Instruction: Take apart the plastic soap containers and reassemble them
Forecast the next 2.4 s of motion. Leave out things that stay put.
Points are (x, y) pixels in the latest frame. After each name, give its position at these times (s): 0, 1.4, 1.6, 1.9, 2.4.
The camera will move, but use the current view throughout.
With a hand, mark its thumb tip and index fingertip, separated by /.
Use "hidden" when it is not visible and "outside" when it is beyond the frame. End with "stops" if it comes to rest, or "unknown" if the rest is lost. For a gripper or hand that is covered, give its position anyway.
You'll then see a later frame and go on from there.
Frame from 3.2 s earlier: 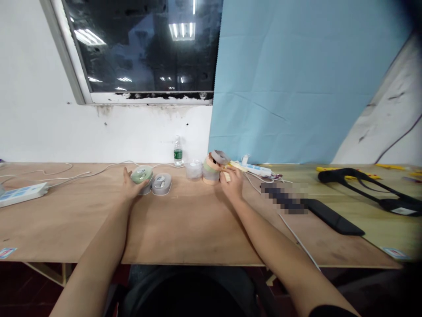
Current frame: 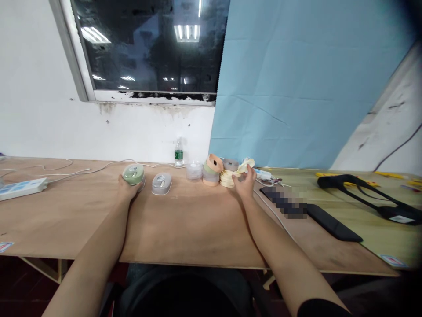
cream plastic soap tray: (245, 166) hidden (244, 206) (209, 194) (189, 204)
left hand: (143, 183)/(124, 175) (144, 182)/(116, 173) (143, 178)/(114, 172) (149, 173)/(134, 163) (193, 211)/(195, 198)

